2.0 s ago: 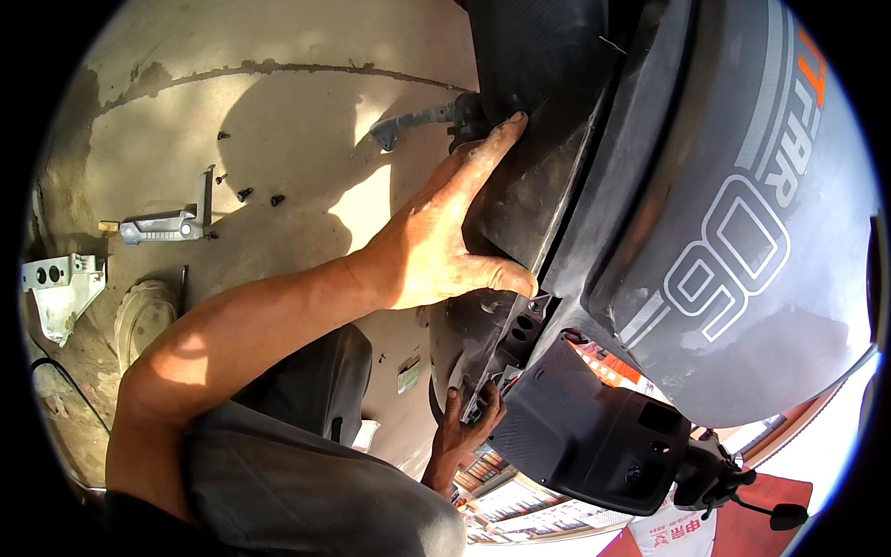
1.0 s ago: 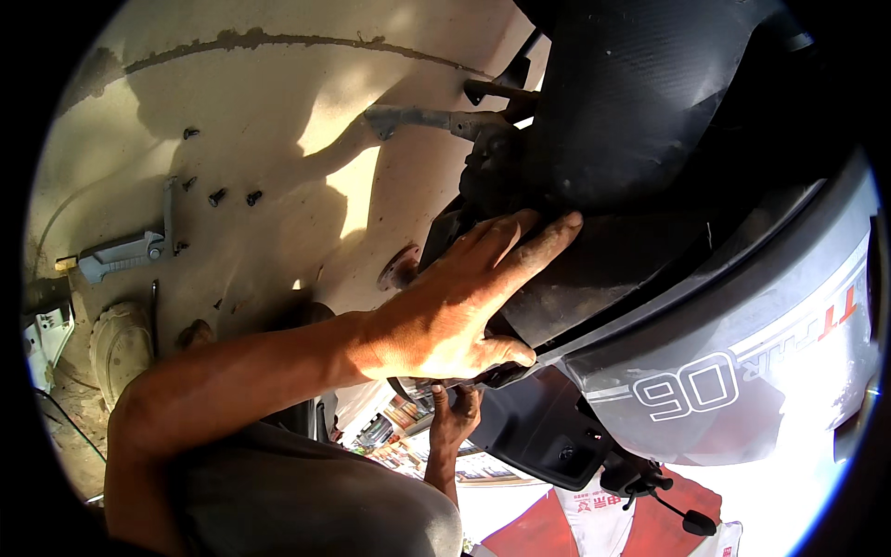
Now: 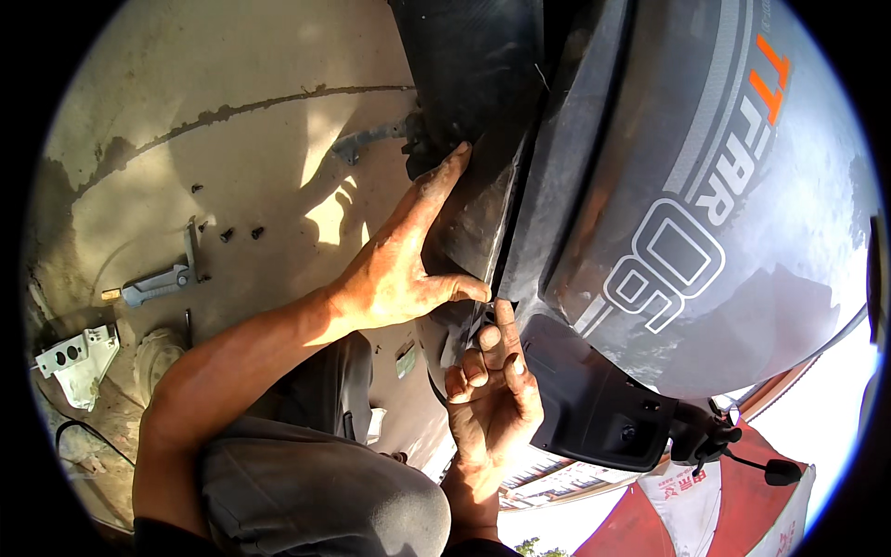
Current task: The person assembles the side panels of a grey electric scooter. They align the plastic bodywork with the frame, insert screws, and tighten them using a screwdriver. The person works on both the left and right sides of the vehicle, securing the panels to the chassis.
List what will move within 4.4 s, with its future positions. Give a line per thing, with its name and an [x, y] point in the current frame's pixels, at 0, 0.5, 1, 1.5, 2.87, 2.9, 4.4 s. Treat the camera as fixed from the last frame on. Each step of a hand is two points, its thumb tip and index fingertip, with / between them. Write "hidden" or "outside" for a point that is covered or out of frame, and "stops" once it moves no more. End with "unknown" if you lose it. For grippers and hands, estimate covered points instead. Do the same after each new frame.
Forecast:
long grey scooter side skirt panel: [452, 327] [446, 330] [443, 330] [439, 325] [432, 359] [432, 355] [472, 334]
left hand: [484, 300]/[461, 153] [486, 302]/[462, 151] [493, 298]/[460, 149] [490, 302]/[460, 141] [401, 159]/[408, 121] [404, 162]/[410, 125] [534, 199]/[497, 84]
right hand: [529, 363]/[502, 304] [538, 377]/[496, 297] [538, 352]/[506, 296] [503, 373]/[475, 319] [461, 415]/[461, 392] [463, 410]/[464, 390] unknown

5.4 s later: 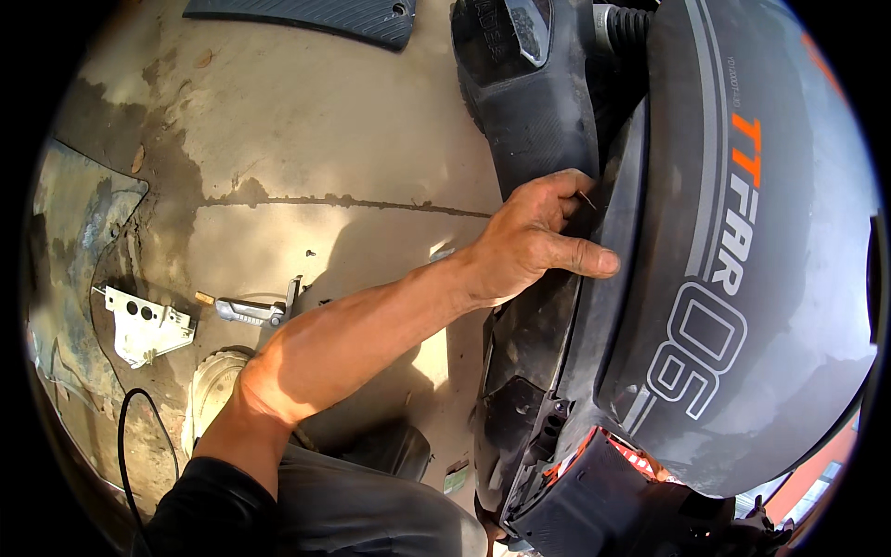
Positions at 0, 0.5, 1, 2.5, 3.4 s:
long grey scooter side skirt panel: [515, 425] [535, 420] [549, 434] [490, 423] [464, 400]
left hand: [621, 261]/[622, 211] [617, 199]/[592, 214] [621, 162]/[607, 170] [531, 396]/[521, 277] [513, 363]/[504, 323]

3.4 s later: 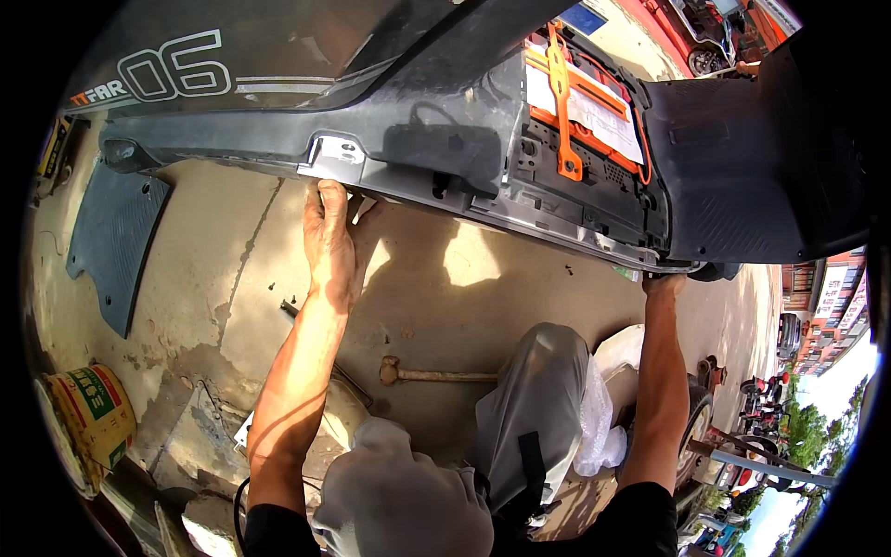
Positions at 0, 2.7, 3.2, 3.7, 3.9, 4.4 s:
long grey scooter side skirt panel: [480, 213] [463, 251] [436, 241] [418, 234] [413, 232] [461, 219]
left hand: [327, 183]/[342, 161] [376, 211]/[412, 164] [433, 177]/[493, 168] [404, 158]/[499, 111] [400, 154]/[514, 121] [416, 145]/[510, 162]

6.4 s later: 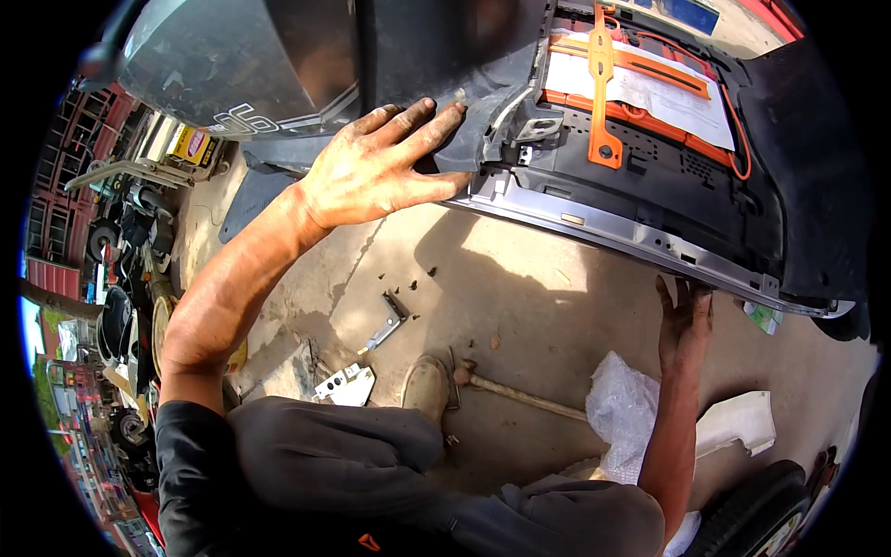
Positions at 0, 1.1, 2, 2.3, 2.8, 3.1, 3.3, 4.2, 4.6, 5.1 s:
long grey scooter side skirt panel: [582, 226] [613, 272] [632, 234] [596, 232] [576, 231] [569, 230] [562, 227] [564, 216] [581, 221] [562, 215]
left hand: [421, 178]/[448, 172] [472, 201]/[453, 184] [377, 222]/[370, 196] [365, 173]/[361, 151] [376, 170]/[361, 153] [377, 169]/[364, 157] [377, 165]/[365, 158] [378, 157]/[351, 153] stops
right hand: [710, 294]/[704, 261] [821, 298]/[814, 287] [832, 281]/[823, 271] [834, 283]/[824, 273] [821, 297]/[813, 288] [821, 301]/[813, 293] [821, 304]/[814, 297] [823, 301]/[816, 297] [827, 317]/[821, 313] [825, 314]/[818, 305]

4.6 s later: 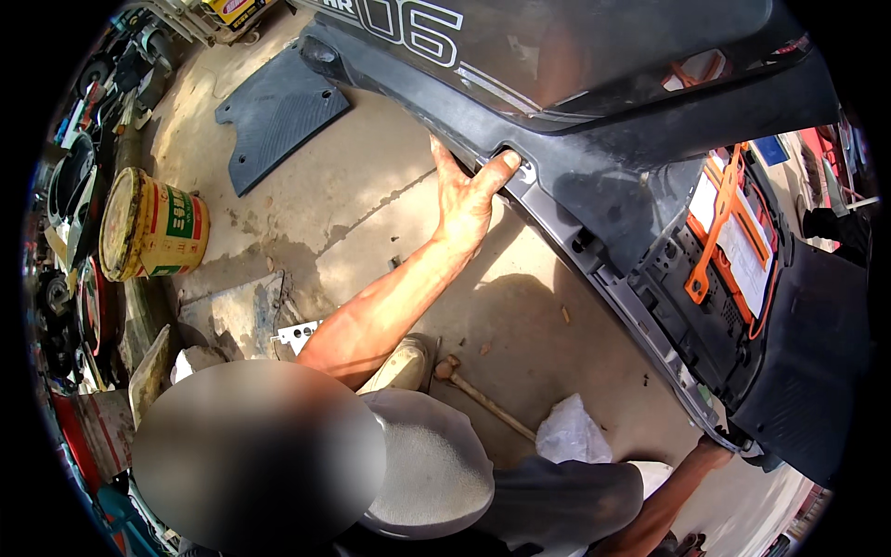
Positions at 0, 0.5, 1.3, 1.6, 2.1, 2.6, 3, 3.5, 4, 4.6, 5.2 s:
long grey scooter side skirt panel: [613, 285] [602, 273] [593, 277] [581, 278] [595, 298] [628, 316] [583, 277] [578, 271] [573, 253] [592, 283] [606, 313]
left hand: [514, 159]/[464, 114] [505, 147]/[460, 108] [479, 156]/[456, 122] [487, 150]/[466, 124] [472, 148]/[447, 128] [442, 144]/[431, 110] [437, 162]/[462, 144] [428, 169]/[455, 150] [525, 239]/[501, 207] [535, 231]/[532, 210] [501, 229]/[506, 202]
right hand: [742, 439]/[738, 433] [741, 435]/[738, 426] [736, 434]/[734, 426] [725, 439]/[725, 428] [723, 427]/[723, 414] [719, 427]/[722, 411] [723, 428]/[725, 410] [728, 419]/[730, 404] [741, 419]/[743, 407] [742, 425]/[743, 412] [736, 429]/[737, 411]

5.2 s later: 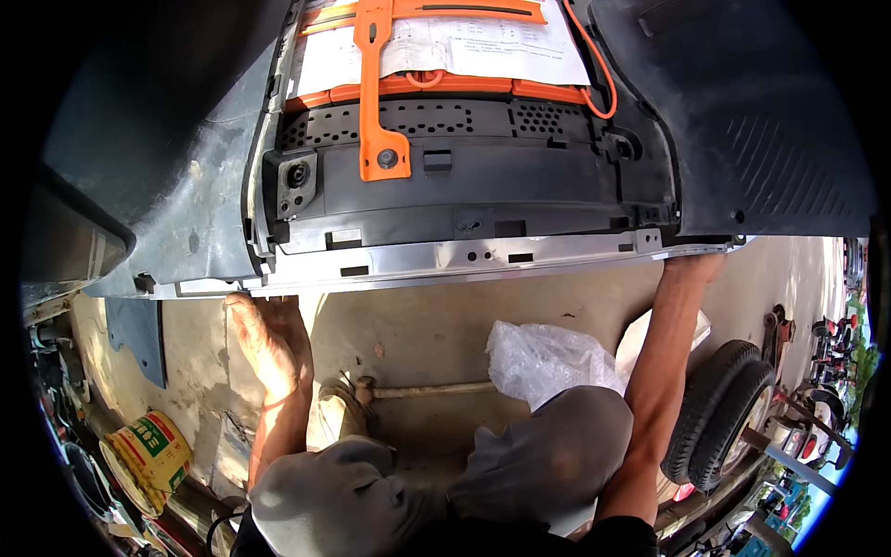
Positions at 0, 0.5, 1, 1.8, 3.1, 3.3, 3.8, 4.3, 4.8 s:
long grey scooter side skirt panel: [390, 265] [431, 259] [410, 229] [448, 246] [449, 251] [472, 249] [515, 245] [522, 248] [558, 235]
left hand: [228, 302]/[244, 257] [219, 293]/[240, 248] [269, 323]/[276, 324] [396, 275]/[398, 224] [399, 281]/[398, 234] [389, 282]/[388, 236] [413, 272]/[412, 231] [415, 267]/[403, 237] [562, 279]/[606, 213]
right hand: [722, 221]/[709, 198] [724, 224]/[713, 208] [715, 218]/[705, 188] [719, 217]/[702, 197] [687, 203]/[695, 213] [710, 217]/[702, 198] [717, 227]/[707, 195] [718, 228]/[707, 198] [712, 228]/[701, 203]

